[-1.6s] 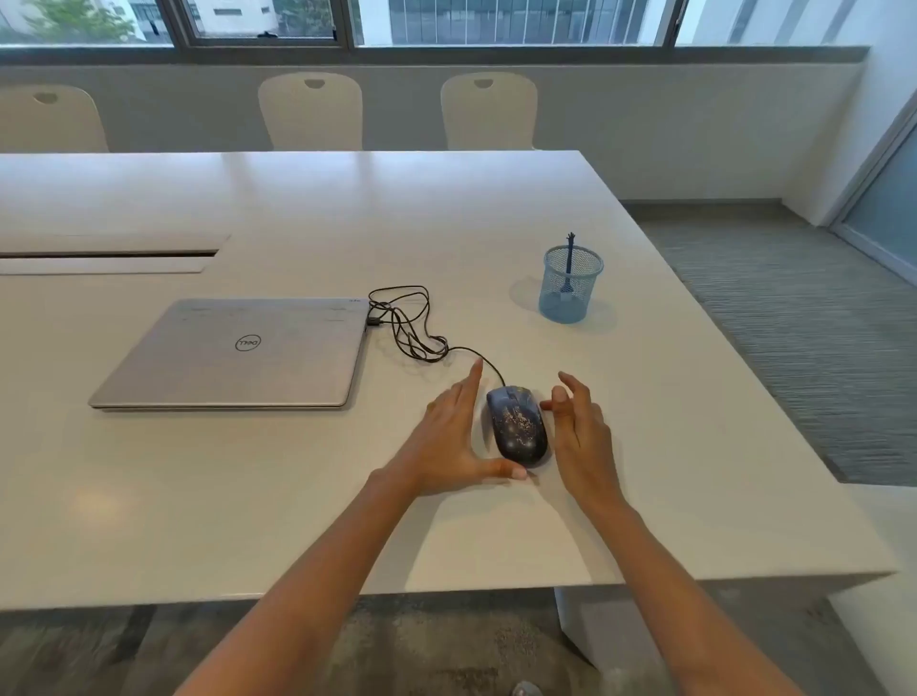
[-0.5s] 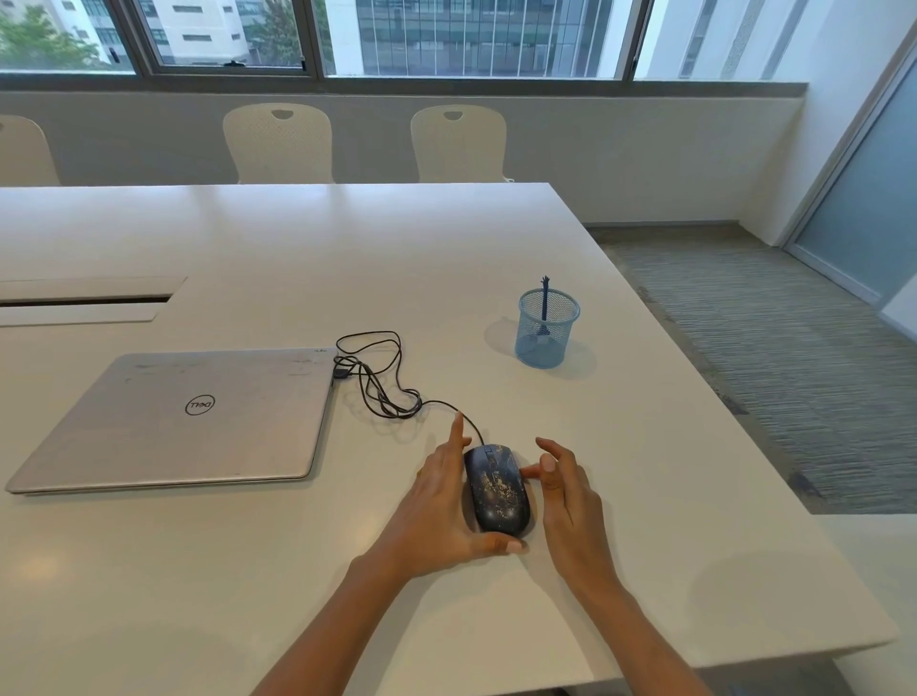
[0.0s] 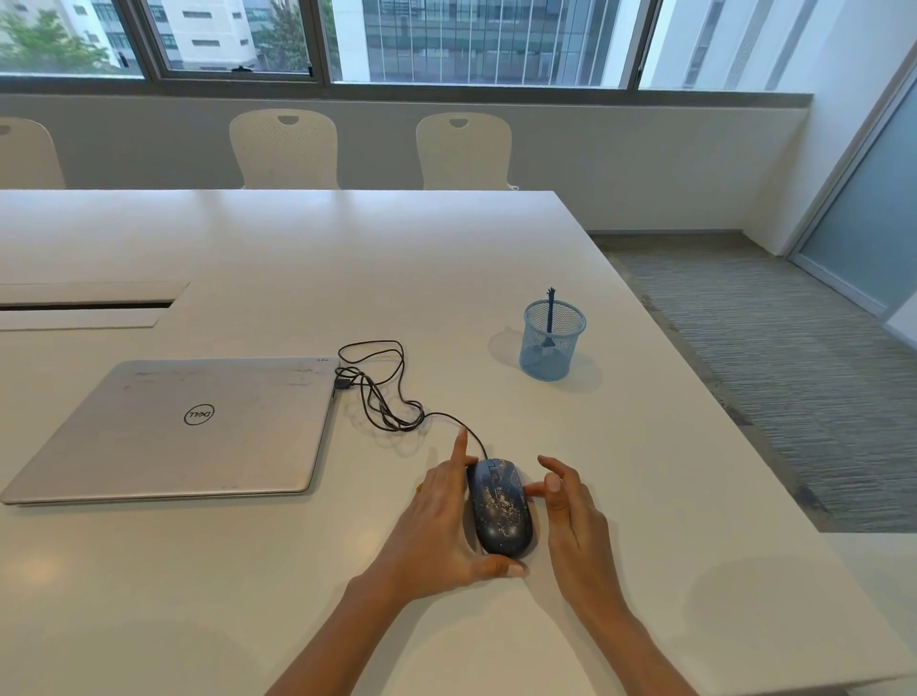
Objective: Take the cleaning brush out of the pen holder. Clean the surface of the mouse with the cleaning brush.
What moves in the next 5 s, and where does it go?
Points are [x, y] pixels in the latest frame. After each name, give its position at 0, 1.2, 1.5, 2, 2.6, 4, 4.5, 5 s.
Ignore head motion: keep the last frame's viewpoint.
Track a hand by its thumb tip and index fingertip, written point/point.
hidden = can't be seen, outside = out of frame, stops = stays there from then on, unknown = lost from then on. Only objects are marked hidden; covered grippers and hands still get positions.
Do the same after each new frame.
black wired computer mouse: [500, 507] [498, 503] [499, 502] [496, 508] [499, 519] outside outside outside
small blue cleaning brush: [550, 320] [547, 318] [544, 320] [544, 300] [557, 344] outside outside outside
left hand: [528, 570]/[466, 427] [464, 473]/[460, 427] [466, 470]/[456, 422] [516, 545]/[467, 432] [517, 585]/[470, 447] outside outside outside
right hand: [555, 479]/[535, 461] [538, 298]/[544, 282] [552, 300]/[545, 294] [554, 276]/[556, 278] [589, 320]/[591, 315] outside outside outside

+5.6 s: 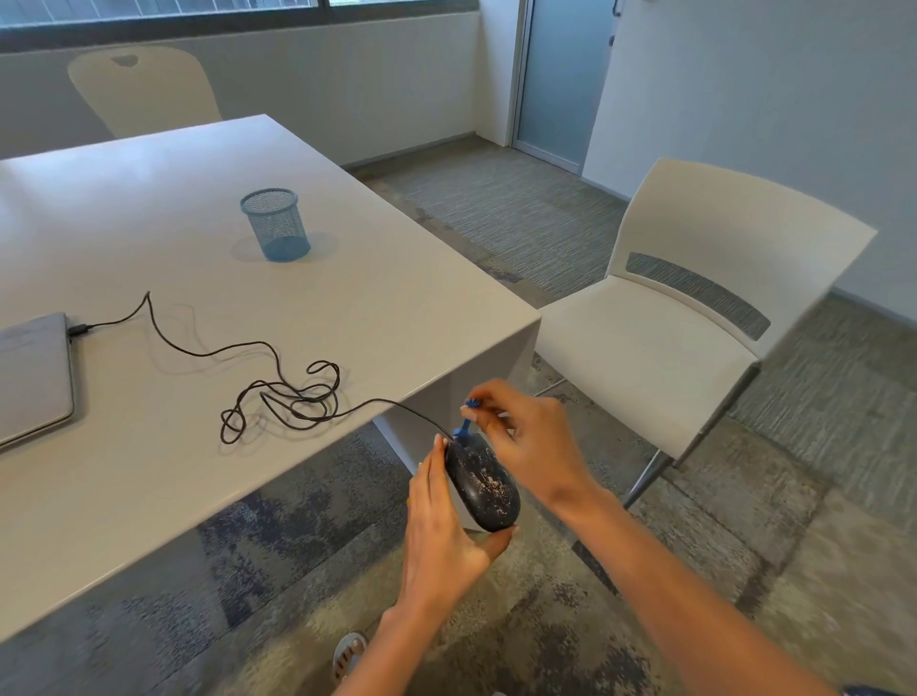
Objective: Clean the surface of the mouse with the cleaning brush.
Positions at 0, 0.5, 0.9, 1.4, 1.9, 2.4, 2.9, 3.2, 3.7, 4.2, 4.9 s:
black wired computer mouse: [481, 481] [466, 483] [468, 480] [464, 484] [462, 479] [464, 480] [464, 476] [469, 481] [462, 477] [466, 472] [462, 467]
small blue cleaning brush: [464, 425] [445, 430] [465, 456] [451, 457] [505, 500] [468, 438] [523, 505] [478, 429] [519, 490] [500, 501] [498, 498]
left hand: [522, 528]/[437, 438] [511, 520]/[426, 432] [506, 525]/[423, 433] [503, 527]/[423, 435] [504, 521]/[423, 434] [501, 522]/[421, 436] [503, 523]/[425, 436] [506, 526]/[429, 440] [497, 522]/[425, 437] [501, 515]/[431, 427] [496, 513]/[425, 424]
right hand: [471, 413]/[469, 404] [450, 434]/[445, 429] [477, 441]/[470, 431] [471, 455]/[454, 442] [521, 485]/[511, 472] [488, 429]/[479, 420] [539, 492]/[526, 483] [499, 420]/[491, 407] [532, 480]/[523, 470] [518, 491]/[510, 481] [518, 480]/[513, 473]

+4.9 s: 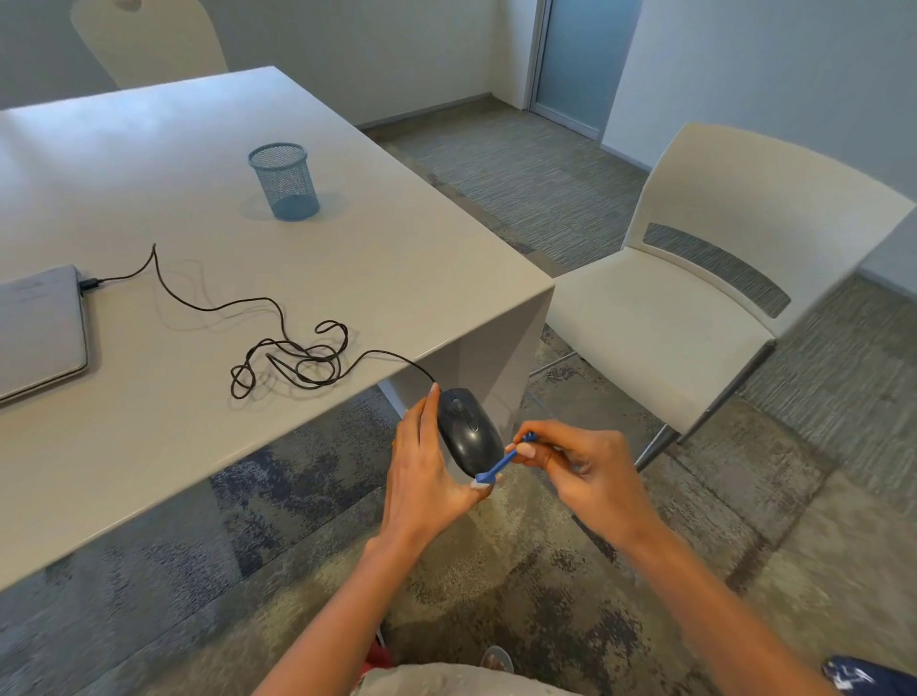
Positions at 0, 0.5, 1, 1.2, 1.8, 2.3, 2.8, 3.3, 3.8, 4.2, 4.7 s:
black wired computer mouse: [468, 431] [465, 435] [465, 441] [464, 439] [459, 439] [461, 446] [462, 447] [458, 444] stops
small blue cleaning brush: [504, 461] [508, 453] [516, 442] [491, 456] [482, 453] [503, 411] [475, 417] [467, 422] [463, 422] [483, 408] [482, 415]
left hand: [501, 476]/[432, 387] [499, 476]/[429, 389] [500, 482]/[429, 394] [496, 482]/[427, 392] [493, 480]/[425, 392] [494, 490]/[425, 398] [494, 489]/[423, 400] [488, 487]/[421, 398] [487, 488]/[422, 399] [485, 491]/[422, 404] [483, 494]/[422, 405]
right hand: [525, 444]/[520, 437] [529, 438]/[523, 430] [535, 430]/[526, 424] [513, 439]/[508, 433] [497, 455]/[495, 439] [521, 405]/[518, 393] [490, 397]/[482, 389] [475, 404]/[462, 395] [474, 402]/[461, 395] [485, 394]/[477, 386] [499, 394]/[495, 386]

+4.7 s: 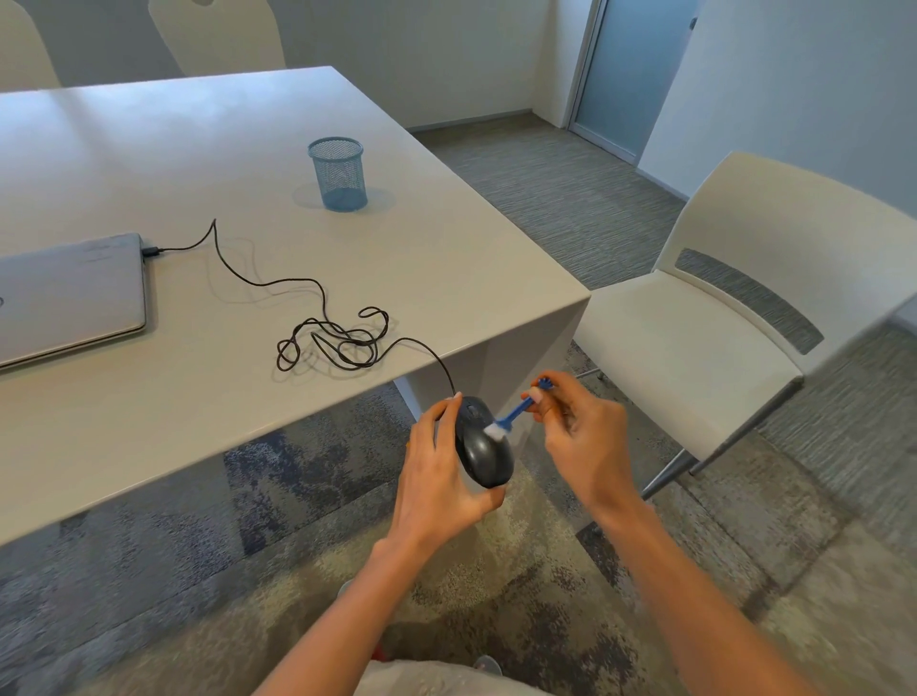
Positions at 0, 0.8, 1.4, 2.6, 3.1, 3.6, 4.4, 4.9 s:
black wired computer mouse: [483, 442] [483, 445] [475, 445] [478, 444] [477, 440] [472, 434] [472, 425] [473, 436]
small blue cleaning brush: [517, 410] [479, 395] [494, 414] [507, 386] [514, 373] [502, 379] [509, 394] [514, 421]
left hand: [507, 489]/[455, 396] [513, 493]/[455, 394] [509, 489]/[447, 394] [509, 490]/[447, 400] [508, 485]/[448, 397] [504, 476]/[443, 393] [503, 470]/[444, 387] [508, 481]/[442, 392]
right hand: [535, 391]/[532, 384] [489, 381]/[482, 378] [498, 393]/[492, 397] [532, 357]/[535, 363] [533, 344]/[543, 350] [503, 347]/[514, 357] [526, 369]/[534, 376] [524, 387]/[536, 389]

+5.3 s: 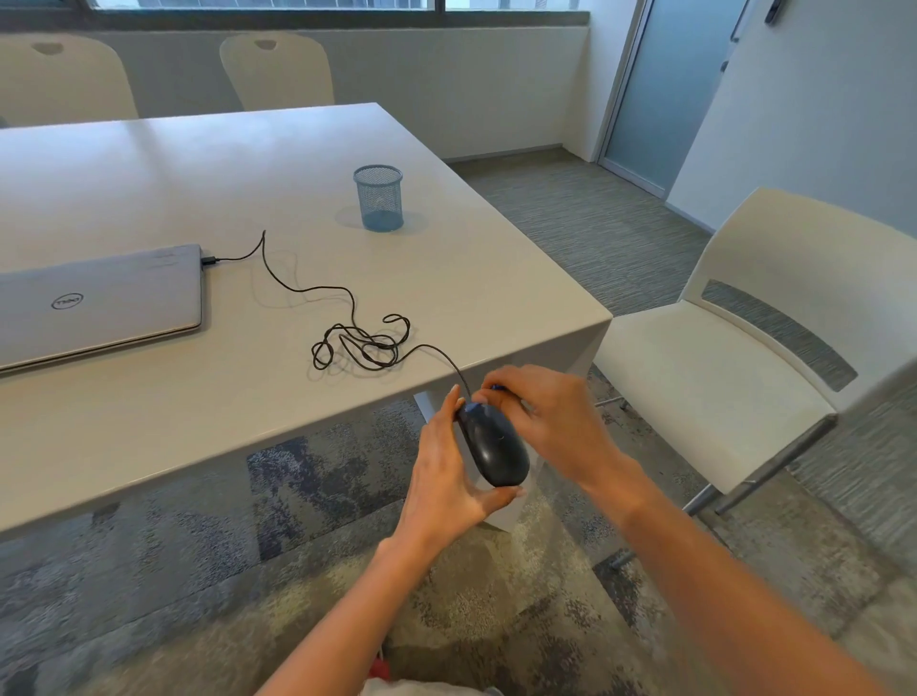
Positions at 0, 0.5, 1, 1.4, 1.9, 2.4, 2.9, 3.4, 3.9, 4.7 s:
small blue cleaning brush: [483, 397] [475, 401] [499, 494] [487, 424] [556, 482] [543, 496] [557, 443] [539, 398] [520, 354] [519, 385]
left hand: [527, 489]/[456, 388] [528, 492]/[471, 386] [522, 496]/[464, 388] [528, 500]/[473, 391] [523, 480]/[468, 389] [531, 495]/[480, 395] [533, 496]/[489, 392] [533, 489]/[490, 385] [535, 490]/[492, 382] [535, 480]/[480, 379]
right hand: [484, 396]/[490, 393] [473, 397]/[479, 394] [500, 472]/[506, 472] [505, 423]/[509, 421] [554, 462]/[556, 461] [541, 459]/[524, 439] [559, 422]/[557, 415] [550, 378]/[547, 374] [534, 340]/[534, 332] [533, 351]/[535, 357]

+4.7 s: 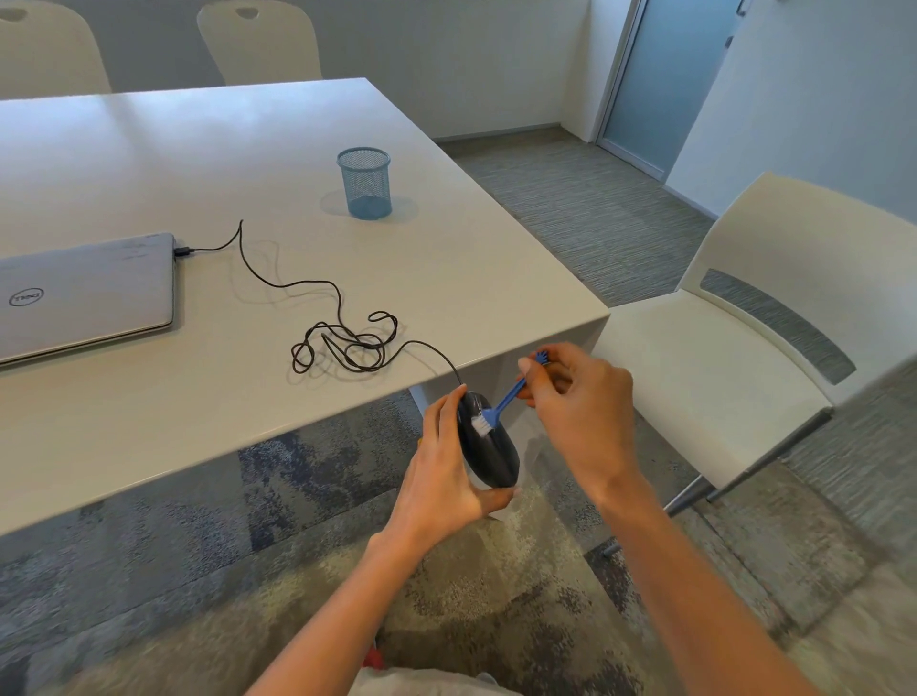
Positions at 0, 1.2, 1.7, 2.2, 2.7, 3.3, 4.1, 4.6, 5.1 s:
black wired computer mouse: [489, 441] [480, 440] [487, 447] [485, 442] [496, 449] [493, 458] [479, 463] [473, 462] [467, 459]
small blue cleaning brush: [510, 395] [512, 413] [547, 460] [566, 477] [568, 447] [480, 538] [511, 501] stops
left hand: [526, 493]/[470, 385] [521, 493]/[461, 385] [532, 499]/[470, 395] [532, 494]/[463, 394] [537, 508]/[478, 394] [531, 513]/[480, 400] [508, 519]/[468, 411] [500, 519]/[459, 409] [497, 521]/[449, 405]
right hand: [525, 358]/[527, 363] [524, 394]/[529, 392] [558, 451]/[558, 442] [575, 460]/[576, 456] [572, 429]/[572, 432] [517, 464]/[504, 476] [520, 462]/[514, 469] [510, 467]/[504, 471] [512, 459]/[504, 461]

